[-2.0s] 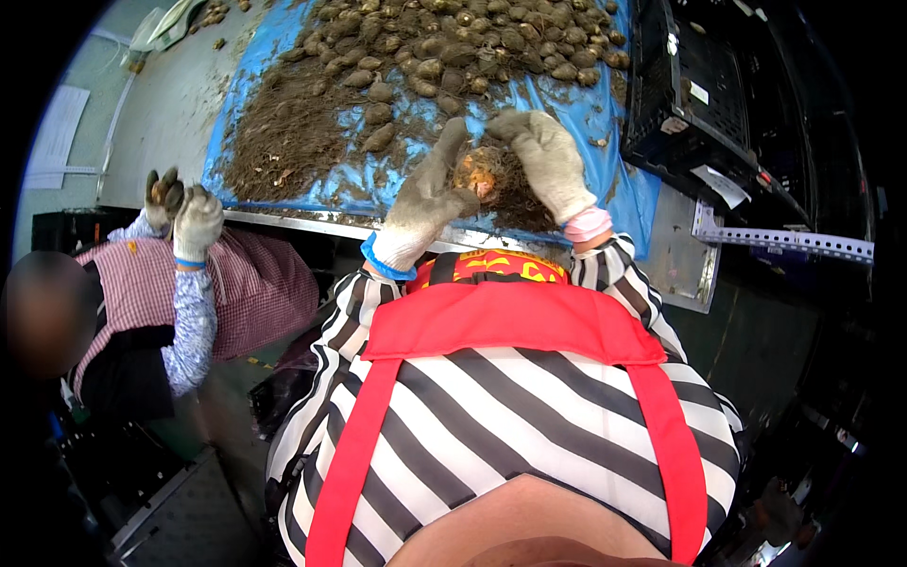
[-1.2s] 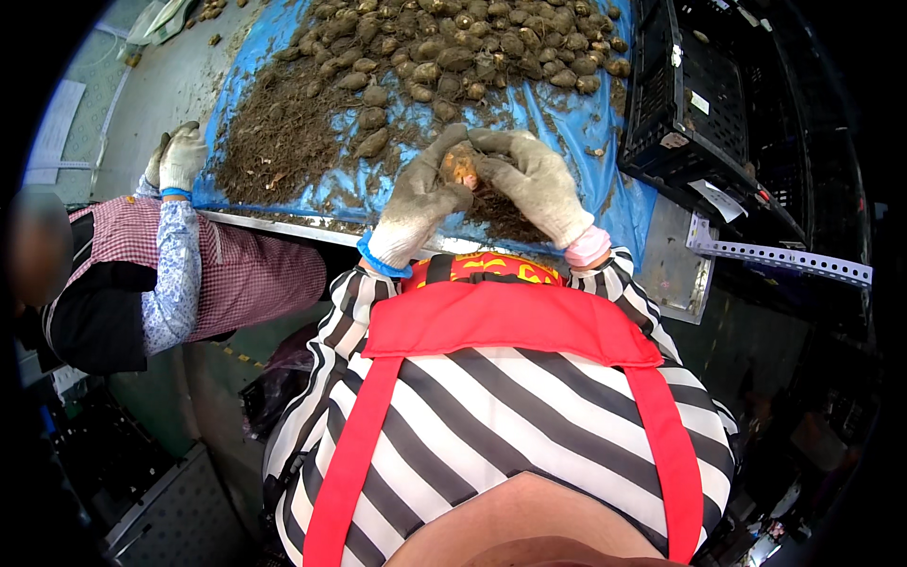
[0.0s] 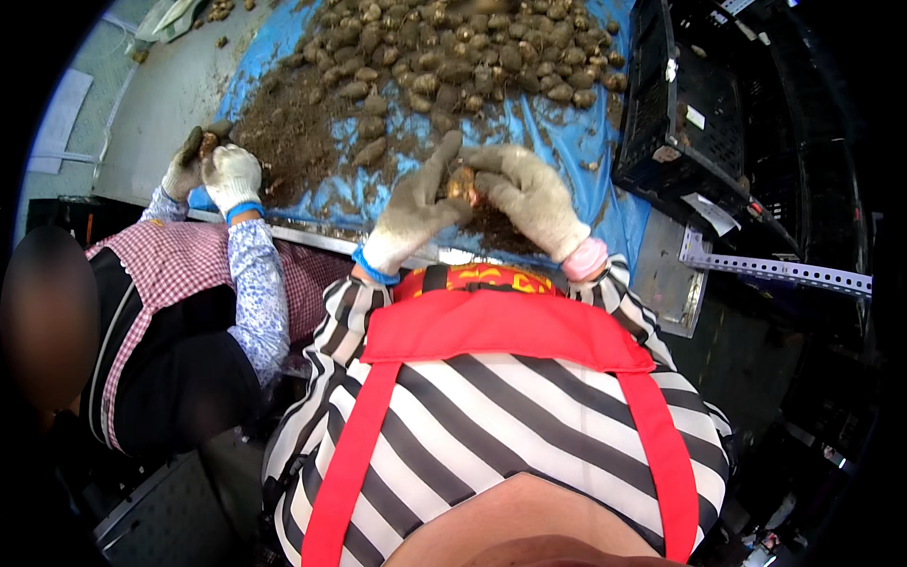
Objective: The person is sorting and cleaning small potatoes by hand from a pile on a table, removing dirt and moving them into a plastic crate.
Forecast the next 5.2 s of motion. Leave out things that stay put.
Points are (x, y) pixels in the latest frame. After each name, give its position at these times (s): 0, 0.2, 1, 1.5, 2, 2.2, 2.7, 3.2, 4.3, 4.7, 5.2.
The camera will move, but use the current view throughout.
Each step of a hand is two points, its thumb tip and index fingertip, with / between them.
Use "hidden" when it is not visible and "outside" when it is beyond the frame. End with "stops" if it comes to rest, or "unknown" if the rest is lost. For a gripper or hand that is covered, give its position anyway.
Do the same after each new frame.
large partly cleaned brown-orange potato: (462, 186) (455, 191) (463, 194) (459, 180) (464, 168) (468, 169) (468, 174) (478, 183) (449, 183) (466, 196) (473, 188)
left hand: (467, 215)/(451, 148) (466, 211)/(449, 150) (474, 209)/(457, 146) (462, 205)/(447, 128) (458, 186)/(437, 133) (459, 183)/(442, 140) (454, 187)/(455, 146) (455, 192)/(454, 150) (459, 199)/(450, 156) (469, 206)/(465, 171) (476, 200)/(478, 161)
right hand: (482, 185)/(472, 164) (477, 189)/(472, 171) (479, 180)/(481, 173) (488, 173)/(480, 143) (490, 170)/(483, 146) (497, 167)/(491, 150) (489, 171)/(479, 146) (494, 160)/(480, 150) (461, 187)/(464, 170) (476, 189)/(481, 187) (492, 179)/(489, 179)

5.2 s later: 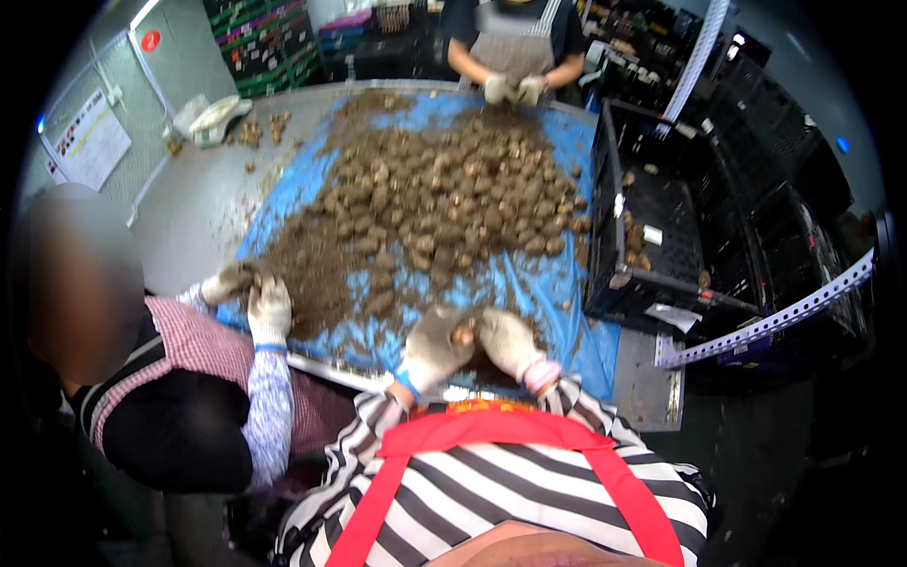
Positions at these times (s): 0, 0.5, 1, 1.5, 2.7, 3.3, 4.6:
large partly cleaned brown-orange potato: (463, 333) (452, 320) (451, 325) (458, 319) (456, 328) (454, 332) (443, 318)
left hand: (467, 343)/(467, 310) (458, 337)/(447, 293) (461, 340)/(444, 299) (462, 338)/(451, 290) (450, 348)/(449, 294) (464, 347)/(451, 296) (443, 336)/(435, 285)
right hand: (479, 325)/(477, 324) (487, 321)/(482, 312) (471, 327)/(466, 314) (485, 314)/(477, 302) (489, 321)/(472, 300) (475, 333)/(466, 316) (481, 309)/(479, 305)

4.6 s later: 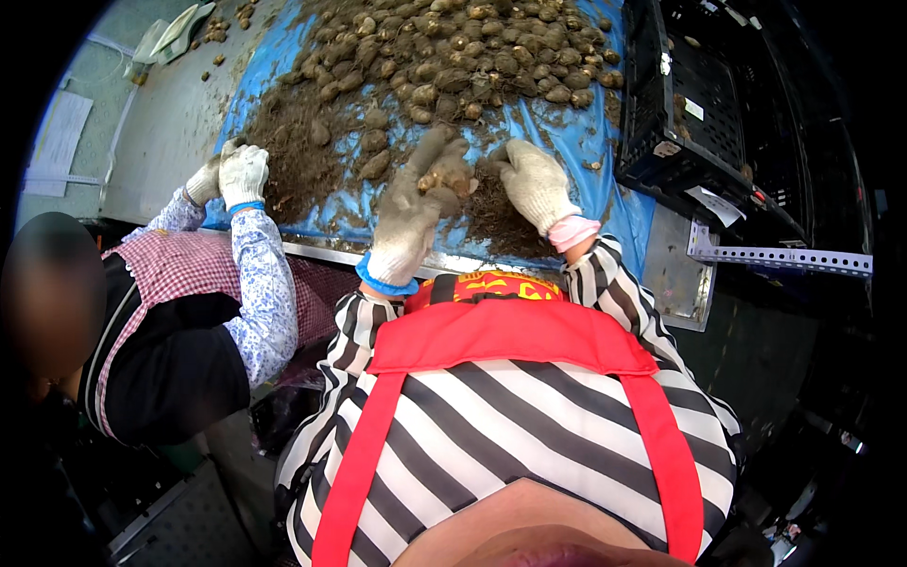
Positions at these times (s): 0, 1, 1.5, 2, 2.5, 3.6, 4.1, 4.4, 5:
large partly cleaned brown-orange potato: (448, 176) (448, 171) (449, 173) (447, 170) (453, 182) (457, 184) (460, 184) (459, 185) (467, 183)
left hand: (447, 198)/(437, 137) (422, 180)/(437, 135) (434, 172)/(439, 140) (423, 167)/(436, 144) (426, 169)/(448, 152) (477, 199)/(427, 123) (449, 195)/(443, 137) (461, 207)/(451, 141) (482, 201)/(455, 135)
right hand: (496, 164)/(494, 159) (513, 158)/(507, 144) (471, 185)/(467, 171) (468, 183)/(470, 161) (481, 175)/(477, 152) (508, 154)/(506, 152) (523, 175)/(508, 164) (517, 172)/(525, 176) (476, 183)/(469, 156)

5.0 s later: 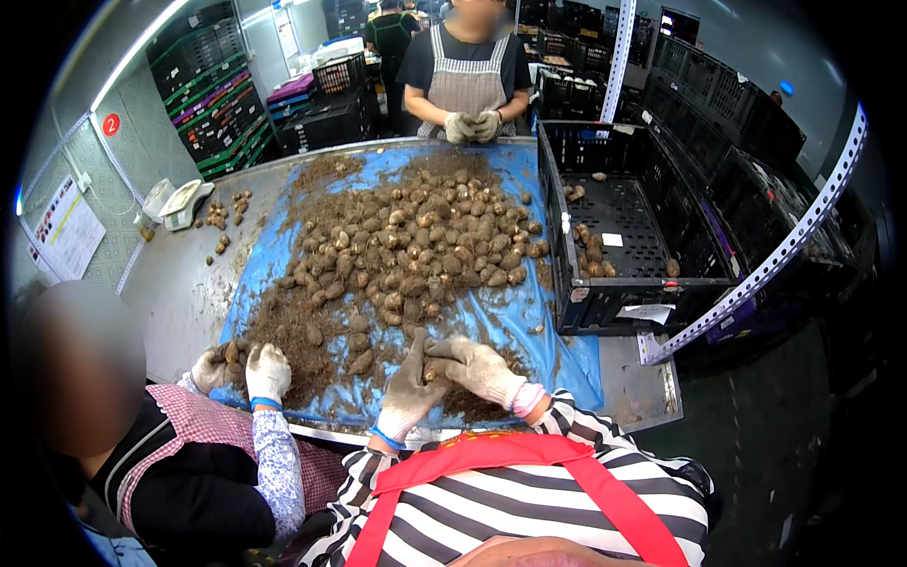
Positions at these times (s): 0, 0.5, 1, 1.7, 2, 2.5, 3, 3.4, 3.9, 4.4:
large partly cleaned brown-orange potato: (432, 370) (428, 364) (421, 352) (427, 360) (431, 362) (436, 359) (442, 366) (424, 357) (438, 365) (421, 350)
left hand: (447, 382)/(418, 334) (442, 381)/(400, 319) (437, 372)/(405, 320) (420, 371)/(421, 331) (437, 378)/(433, 333) (426, 357)/(428, 328) (429, 375)/(438, 348) (400, 368)/(424, 333) (434, 385)/(433, 351) (399, 365)/(421, 336)
right hand: (439, 369)/(431, 349) (472, 331)/(462, 333) (452, 346)/(444, 340) (448, 351)/(438, 328) (444, 351)/(432, 340) (445, 356)/(432, 337) (454, 347)/(452, 344) (465, 331)/(452, 324) (442, 346)/(431, 339) (461, 337)/(455, 335)

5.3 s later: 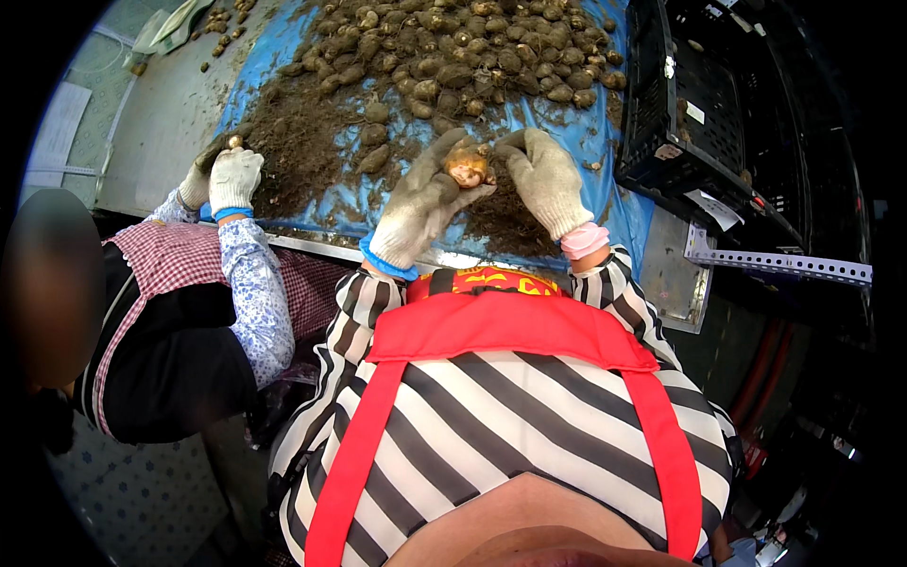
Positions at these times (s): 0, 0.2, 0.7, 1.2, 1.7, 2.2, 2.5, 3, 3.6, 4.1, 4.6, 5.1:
large partly cleaned brown-orange potato: (466, 164) (463, 159) (465, 164) (475, 179) (462, 168) (464, 168) (470, 183) (475, 173) (457, 174) (471, 194) (449, 186) (450, 182)
left hand: (452, 186)/(458, 136) (451, 186)/(455, 129) (457, 192)/(446, 128) (476, 201)/(474, 138) (460, 190)/(451, 130) (467, 190)/(445, 119) (464, 196)/(474, 135) (462, 203)/(466, 131) (411, 174)/(459, 136) (467, 193)/(487, 160) (415, 157)/(465, 134) (417, 147)/(457, 135)
right hand: (510, 155)/(507, 147) (508, 156)/(499, 144) (498, 167)/(502, 156) (490, 190)/(491, 192) (507, 186)/(501, 180) (499, 157)/(490, 143) (488, 168)/(487, 160) (516, 168)/(506, 162) (496, 168)/(486, 140) (497, 188)/(485, 174) (536, 144)/(533, 137) (486, 172)/(471, 140)

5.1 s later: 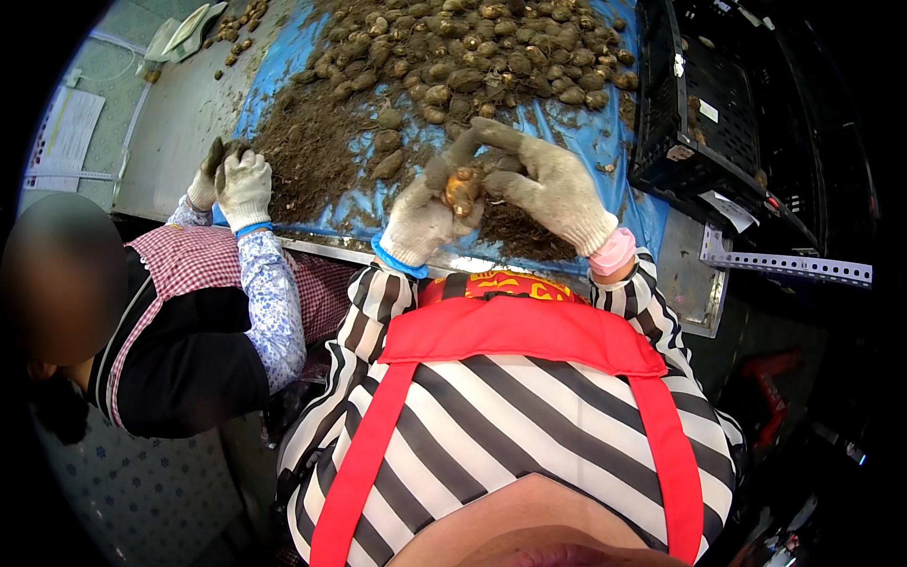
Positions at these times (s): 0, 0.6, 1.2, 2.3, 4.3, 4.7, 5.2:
large partly cleaned brown-orange potato: (462, 187) (450, 169) (441, 147) hidden hidden hidden hidden
left hand: (427, 153)/(467, 140) (410, 150)/(459, 129) (405, 139)/(439, 116) (365, 111)/(399, 96) (495, 175)/(485, 132) (494, 186)/(495, 141) (492, 180)/(482, 143)
right hand: (496, 176)/(481, 144) (505, 175)/(502, 169) (507, 183)/(497, 187) (537, 204)/(529, 205) (522, 155)/(505, 150) (539, 145)/(525, 136) (517, 164)/(505, 146)

